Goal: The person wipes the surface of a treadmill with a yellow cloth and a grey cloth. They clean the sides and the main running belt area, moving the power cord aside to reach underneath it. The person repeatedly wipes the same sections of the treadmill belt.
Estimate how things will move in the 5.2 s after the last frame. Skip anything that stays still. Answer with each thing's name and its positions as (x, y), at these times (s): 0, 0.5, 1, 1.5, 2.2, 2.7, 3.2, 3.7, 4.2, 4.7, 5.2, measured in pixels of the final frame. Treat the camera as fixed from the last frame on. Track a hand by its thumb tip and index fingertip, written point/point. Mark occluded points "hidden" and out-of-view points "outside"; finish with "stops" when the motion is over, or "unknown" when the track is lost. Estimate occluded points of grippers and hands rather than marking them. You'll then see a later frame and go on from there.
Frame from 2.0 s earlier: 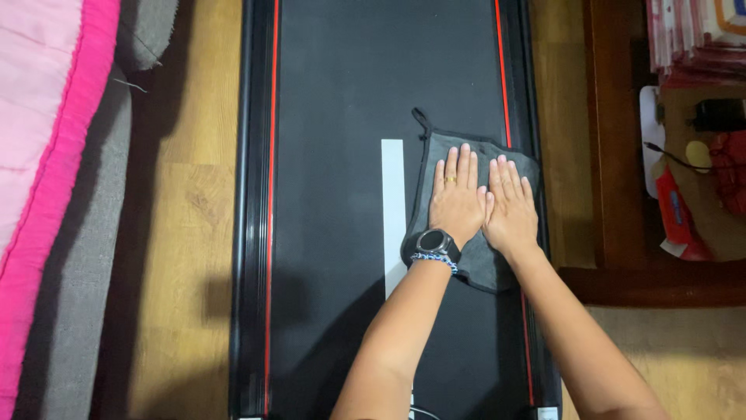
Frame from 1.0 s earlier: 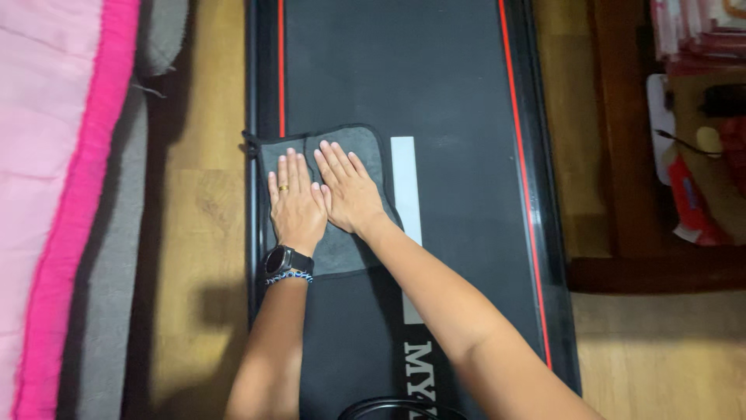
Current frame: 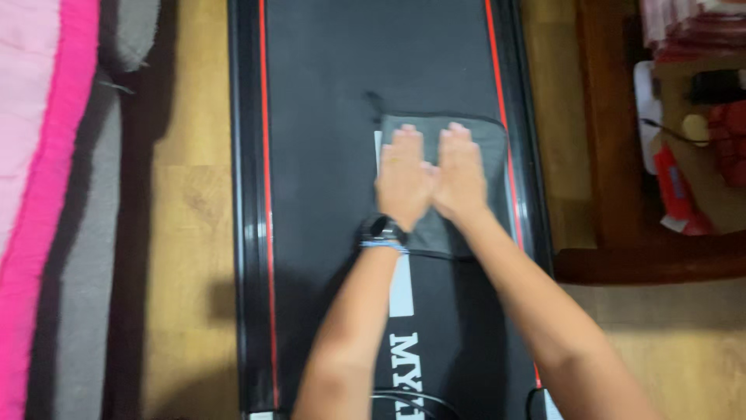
grey cloth with yellow underside: (443, 184) (321, 197) (461, 186) (494, 247) (382, 195) (383, 172) (388, 177) stops
black treadmill with red stripes: (387, 134) (387, 134) (387, 134) (387, 134) (387, 134) (387, 134) (391, 130) (391, 120) (381, 123) (379, 129) (378, 149)
left hand: (433, 170)/(414, 133) (309, 181)/(289, 152) (469, 170)/(447, 134) (509, 241)/(499, 198) (372, 175)/(349, 143) (342, 138)/(333, 116) (284, 128)/(273, 134) (283, 132)/(274, 140) (277, 153)/(268, 161) (272, 197)/(260, 205) (274, 260)/(260, 269)
right hand: (426, 166)/(448, 130) (315, 182)/(314, 144) (466, 168)/(482, 132) (507, 242)/(531, 213) (375, 176)/(383, 140) (429, 134)/(423, 109) (499, 127)/(512, 129) (495, 127)/(510, 144) (495, 145)/(510, 160) (492, 186)/(510, 200) (496, 249)/(516, 259)

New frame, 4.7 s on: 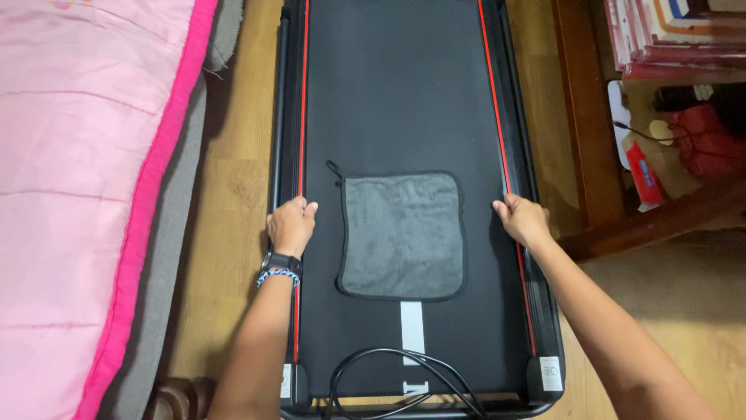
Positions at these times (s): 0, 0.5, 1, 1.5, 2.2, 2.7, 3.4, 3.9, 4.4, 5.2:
grey cloth with yellow underside: (402, 236) (402, 236) (402, 236) (369, 255) (447, 242) (498, 236) (339, 233) (495, 233) (475, 234) (338, 226)
black treadmill with red stripes: (403, 146) (404, 156) (412, 166) stops
left hand: (315, 204)/(305, 212) (313, 256)/(301, 264) (322, 306)/(320, 299) (372, 235)/(352, 208) (455, 231)/(435, 200) (501, 223)/(488, 192) (347, 225)/(330, 199) (503, 222)/(486, 190) (477, 225)/(464, 195) (343, 213)/(326, 189)
right hand: (494, 202)/(511, 215) (501, 255)/(519, 265) (510, 298)/(523, 295) (378, 244)/(387, 209) (452, 233)/(458, 201) (498, 225)/(512, 197) (349, 224)/(347, 193) (500, 224)/(510, 194) (476, 226)/(489, 197) (345, 214)/(339, 185)

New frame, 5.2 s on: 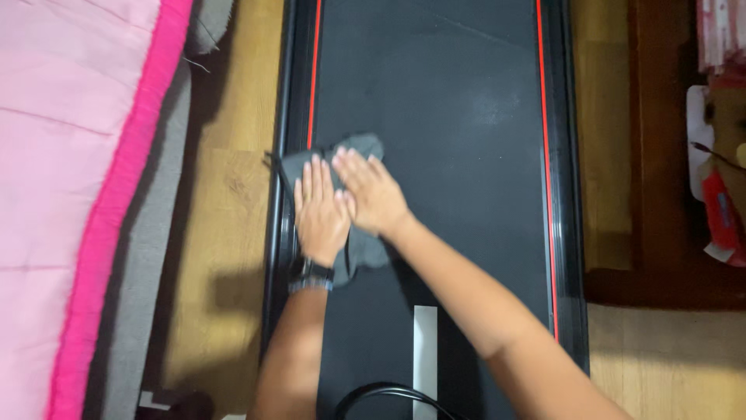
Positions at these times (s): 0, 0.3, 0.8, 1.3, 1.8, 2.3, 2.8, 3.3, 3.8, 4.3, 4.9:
grey cloth with yellow underside: (335, 208) (410, 162) (466, 217) (426, 273) (426, 273) (426, 273) (426, 273) (426, 273) (426, 273) (426, 273) (414, 388)
black treadmill with red stripes: (427, 152) (427, 152) (427, 152) (427, 152) (424, 131) (425, 129) (424, 126) (422, 125) (421, 134) (423, 143) (428, 147)
left hand: (341, 192)/(323, 162) (417, 147)/(396, 113) (468, 209)/(457, 172) (378, 225)/(376, 202) (314, 142)/(302, 132) (320, 142)/(309, 149) (318, 156)/(309, 161) (314, 193)/(302, 199) (312, 250)/(297, 258) (312, 299)/(297, 305) (345, 314)/(348, 311)
right hand: (344, 193)/(338, 158) (419, 147)/(425, 113) (470, 209)/(480, 176) (532, 208)/(543, 186) (543, 136)/(549, 142) (536, 129)/(545, 134) (535, 144)/(543, 153) (533, 180)/(542, 191) (528, 238)/(545, 249) (534, 294)/(551, 297) (484, 320)/(483, 307)

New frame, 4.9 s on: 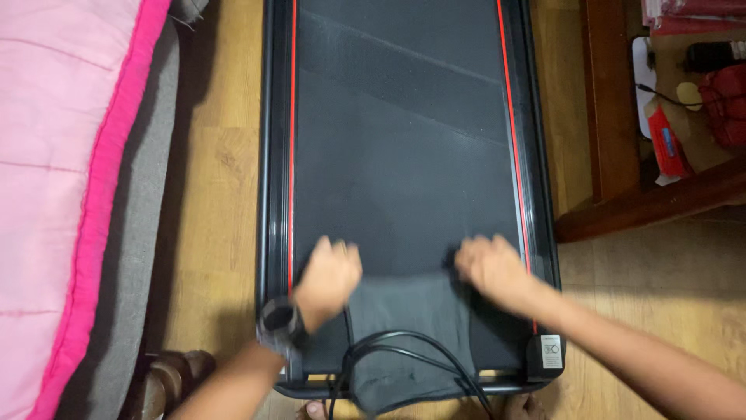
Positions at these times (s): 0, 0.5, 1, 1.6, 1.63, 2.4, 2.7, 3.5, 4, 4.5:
grey cloth with yellow underside: (408, 333) (414, 235) (358, 160) (412, 162) (424, 162) (383, 161) (332, 163) (482, 167) (459, 220) (451, 224)
left hand: (342, 275)/(345, 272) (420, 214)/(402, 181) (361, 140)/(349, 112) (429, 154)/(405, 128) (443, 155)/(420, 127) (391, 152)/(375, 124) (335, 153)/(320, 130) (499, 169)/(488, 137) (473, 224)/(461, 192) (459, 216)/(455, 191)
right hand: (469, 275)/(467, 263) (425, 222)/(439, 189) (366, 143)/(374, 111) (426, 155)/(434, 123) (440, 155)/(449, 123) (385, 151)/(402, 123) (336, 155)/(342, 124) (498, 172)/(512, 146) (471, 225)/(481, 193) (471, 218)/(476, 191)

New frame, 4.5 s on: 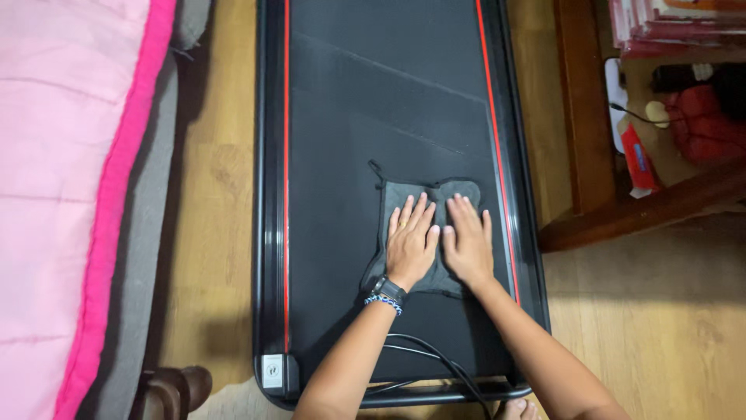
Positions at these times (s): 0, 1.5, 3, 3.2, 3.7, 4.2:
grey cloth with yellow underside: (427, 238) (411, 257) stops
black treadmill with red stripes: (390, 134) (389, 132) (371, 130) (382, 136) (383, 143) (385, 142)
left hand: (436, 228)/(432, 204) (284, 217)/(254, 203) (262, 201)/(237, 184) (262, 201)/(240, 189) (266, 205)/(252, 194) (271, 233)/(238, 238)
right hand: (448, 229)/(452, 202) (527, 192)/(541, 213) (495, 194)/(503, 169) (397, 252)/(392, 220) (474, 224)/(490, 194) (474, 216)/(496, 185)

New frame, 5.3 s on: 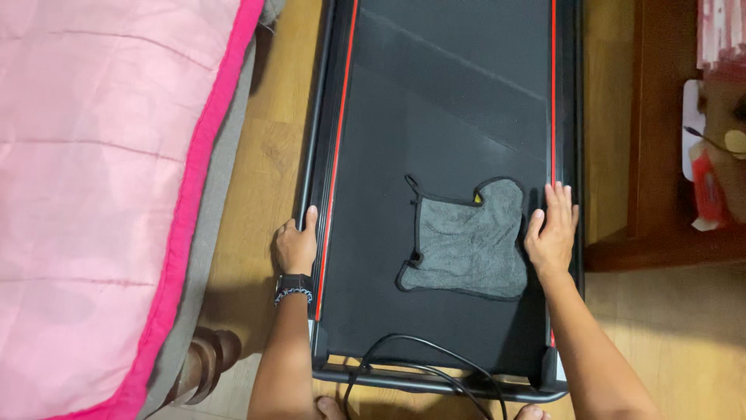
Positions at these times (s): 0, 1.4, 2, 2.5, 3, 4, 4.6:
grey cloth with yellow underside: (469, 244) (469, 244) (469, 244) (469, 244) (469, 244) (466, 244) (456, 169)
black treadmill with red stripes: (446, 128) (435, 109) (437, 122) (432, 127) (434, 125) (435, 142) (435, 142)
left hand: (312, 207)/(294, 220) (343, 149)/(332, 153) (340, 211)/(328, 215) (330, 264)/(316, 262) (329, 302)/(314, 300) (458, 211)/(439, 174) (455, 162)/(442, 129)
right hand: (539, 211)/(549, 184) (529, 157)/(535, 165) (529, 217)/(543, 226) (522, 266)/(538, 274) (526, 302)/(541, 307) (478, 206)/(490, 171) (460, 156)/(477, 125)

